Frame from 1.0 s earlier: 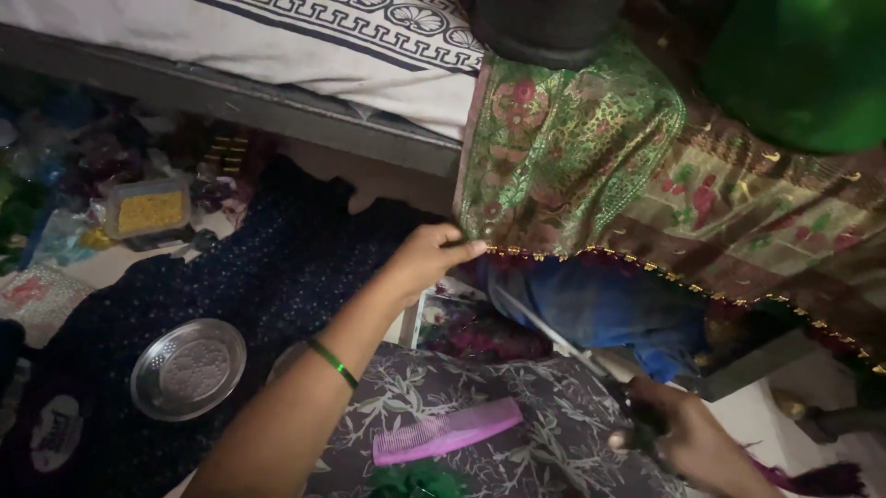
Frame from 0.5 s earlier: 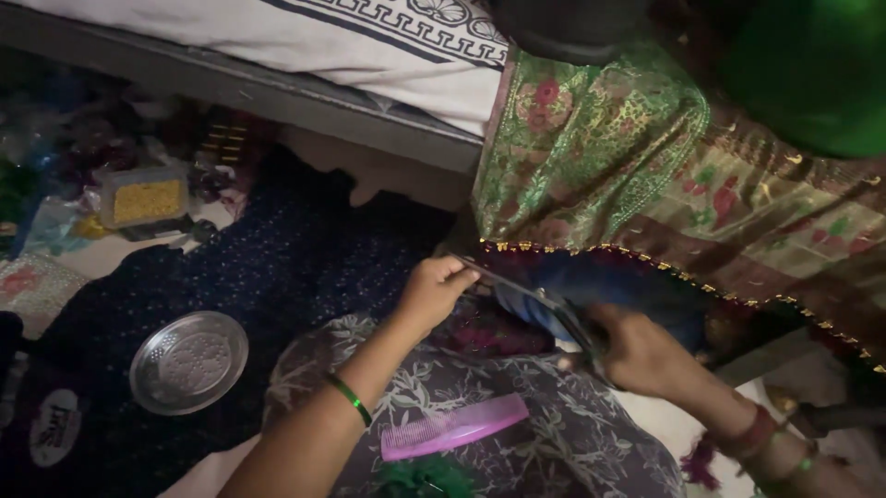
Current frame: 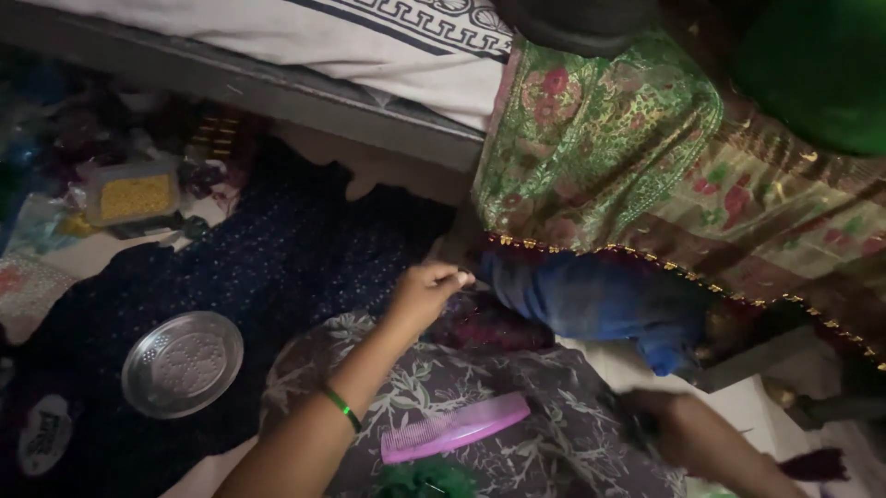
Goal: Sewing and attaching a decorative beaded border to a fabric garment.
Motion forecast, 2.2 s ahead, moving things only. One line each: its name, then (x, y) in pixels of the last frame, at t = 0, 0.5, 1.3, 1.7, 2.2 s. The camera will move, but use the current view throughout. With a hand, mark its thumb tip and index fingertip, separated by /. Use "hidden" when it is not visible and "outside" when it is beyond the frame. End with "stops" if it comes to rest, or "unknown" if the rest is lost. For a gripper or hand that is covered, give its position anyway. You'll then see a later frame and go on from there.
metal scissors with dark handles: (626, 418) (573, 485) stops
green and brown sari with beaded border: (692, 173) (692, 173) (692, 181) (649, 169) (666, 182)
small tuft of maroon thread: hidden (554, 327) (638, 478) stops
left hand: (464, 277)/(470, 277) (522, 316)/(529, 322) (463, 199)/(478, 199) (451, 197)/(456, 209) (474, 234)/(469, 223)
right hand: (636, 430)/(615, 404) (560, 394)/(563, 366) (735, 368)/(720, 339) (819, 317)/(805, 307) outside

